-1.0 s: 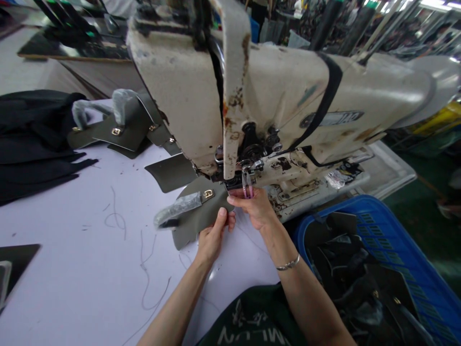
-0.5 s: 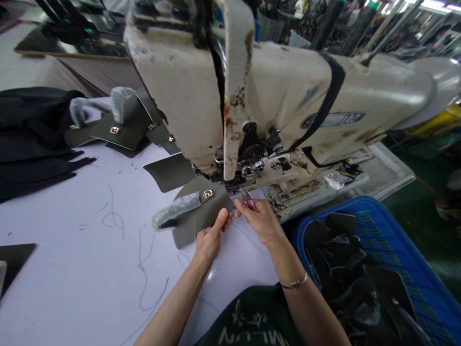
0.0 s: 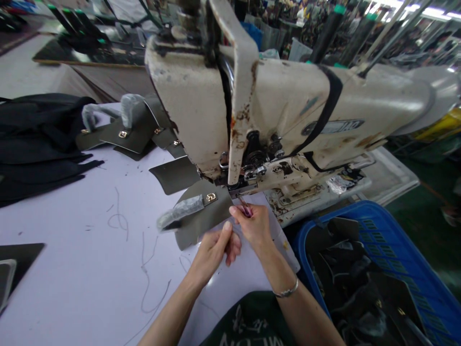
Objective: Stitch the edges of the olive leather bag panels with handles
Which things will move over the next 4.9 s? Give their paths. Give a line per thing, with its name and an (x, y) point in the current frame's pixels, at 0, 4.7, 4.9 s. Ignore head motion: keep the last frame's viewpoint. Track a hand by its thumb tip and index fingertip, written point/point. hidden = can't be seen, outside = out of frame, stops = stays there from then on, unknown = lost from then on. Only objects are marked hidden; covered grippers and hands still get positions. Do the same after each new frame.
olive leather bag panel with wrapped handle: (200, 214) (230, 236) (233, 234)
pink thread snips: (244, 208) (246, 191) (246, 189)
left hand: (231, 231)/(235, 257) (220, 191)/(225, 193) (220, 190)/(224, 192)
right hand: (231, 207)/(235, 223) (222, 193)/(223, 195) (222, 192)/(224, 194)

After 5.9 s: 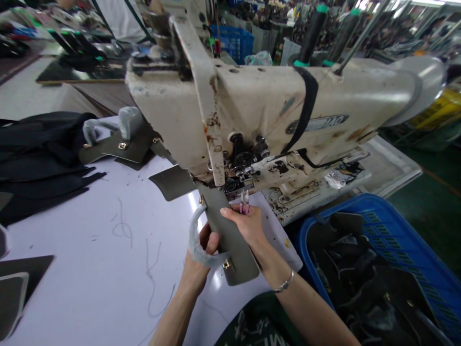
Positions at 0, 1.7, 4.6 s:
olive leather bag panel with wrapped handle: (227, 235) (223, 226) (196, 207)
pink thread snips: (245, 204) (245, 193) (238, 194)
left hand: (218, 229)/(218, 219) (219, 199)/(219, 198) (205, 183)/(205, 182)
right hand: (221, 208)/(223, 213) (224, 196)/(234, 203) (219, 193)/(220, 198)

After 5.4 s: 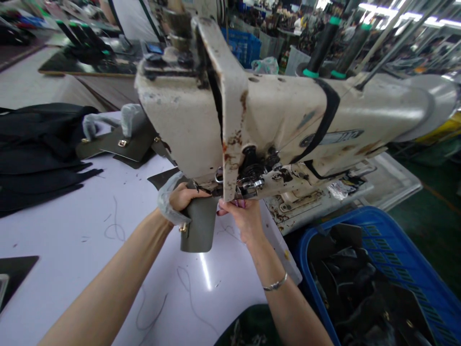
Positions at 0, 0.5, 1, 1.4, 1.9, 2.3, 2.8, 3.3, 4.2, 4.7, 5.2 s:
olive leather bag panel with wrapped handle: (197, 215) (197, 215) (205, 220) (212, 222) (211, 218) (211, 217) (211, 216) (208, 208) stops
pink thread snips: (240, 202) (240, 202) (238, 206) (240, 207) (239, 204) (239, 203) (240, 203) (243, 206) (247, 194) (246, 197) (244, 206)
right hand: (220, 201)/(221, 204) (219, 201)/(223, 203) (216, 207)/(220, 210) (219, 210)/(225, 214) (218, 206)/(224, 209) (220, 204)/(225, 206) (219, 204)/(225, 201) (228, 206)/(230, 215) (231, 201)/(239, 207) (228, 202)/(236, 209) (226, 210)/(239, 217)

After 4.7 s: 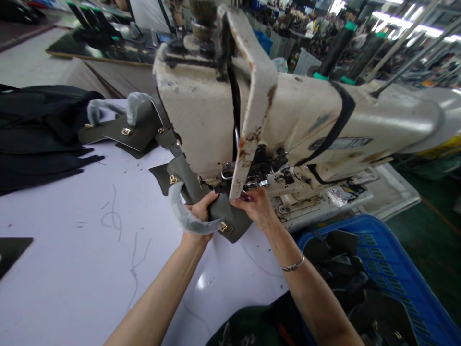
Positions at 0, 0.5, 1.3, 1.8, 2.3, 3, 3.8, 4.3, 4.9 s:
olive leather bag panel with wrapped handle: (209, 203) (209, 204) (205, 197) (202, 195) (196, 190) (186, 184) (163, 223) (176, 225) (154, 232)
pink thread snips: (246, 196) (244, 205) (240, 216) (238, 212) (232, 205) (228, 208) (240, 208) stops
left hand: (219, 191)/(211, 187) (214, 186)/(209, 177) (214, 178)/(211, 167) (207, 168)/(208, 164) (191, 153)/(199, 152) (192, 158)/(192, 159) (191, 211)/(181, 211) (191, 244)/(184, 234) (220, 205)/(215, 195)
right hand: (229, 200)/(236, 208) (226, 207)/(239, 215) (220, 213)/(219, 224) (219, 206)/(216, 216) (217, 196)/(212, 207) (215, 197)/(215, 212) (225, 203)/(224, 212) (227, 206)/(226, 217) (227, 209)/(227, 220)

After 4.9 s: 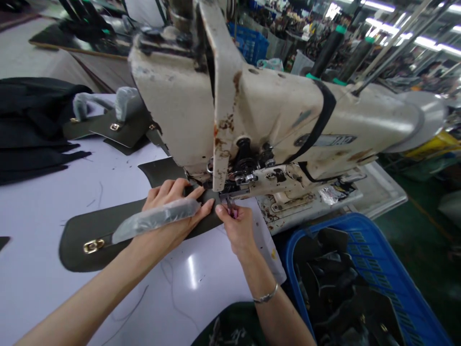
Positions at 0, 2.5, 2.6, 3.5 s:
olive leather bag panel with wrapped handle: (140, 229) (155, 222) (154, 229) (221, 248)
pink thread snips: (232, 209) (221, 203) (221, 203) (236, 197)
right hand: (218, 206)/(218, 218) (208, 190)/(199, 199) (208, 190)/(199, 200) (215, 195)/(215, 200)

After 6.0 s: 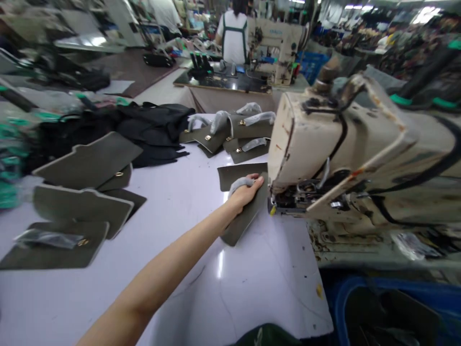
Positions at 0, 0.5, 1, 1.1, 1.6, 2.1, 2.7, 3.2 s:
olive leather bag panel with wrapped handle: (56, 247) (56, 247) (133, 225) (175, 219) (230, 223) (239, 195) (235, 184) (239, 179)
pink thread snips: hidden hidden hidden (278, 252) (267, 231) (289, 241) (284, 220) (286, 216)

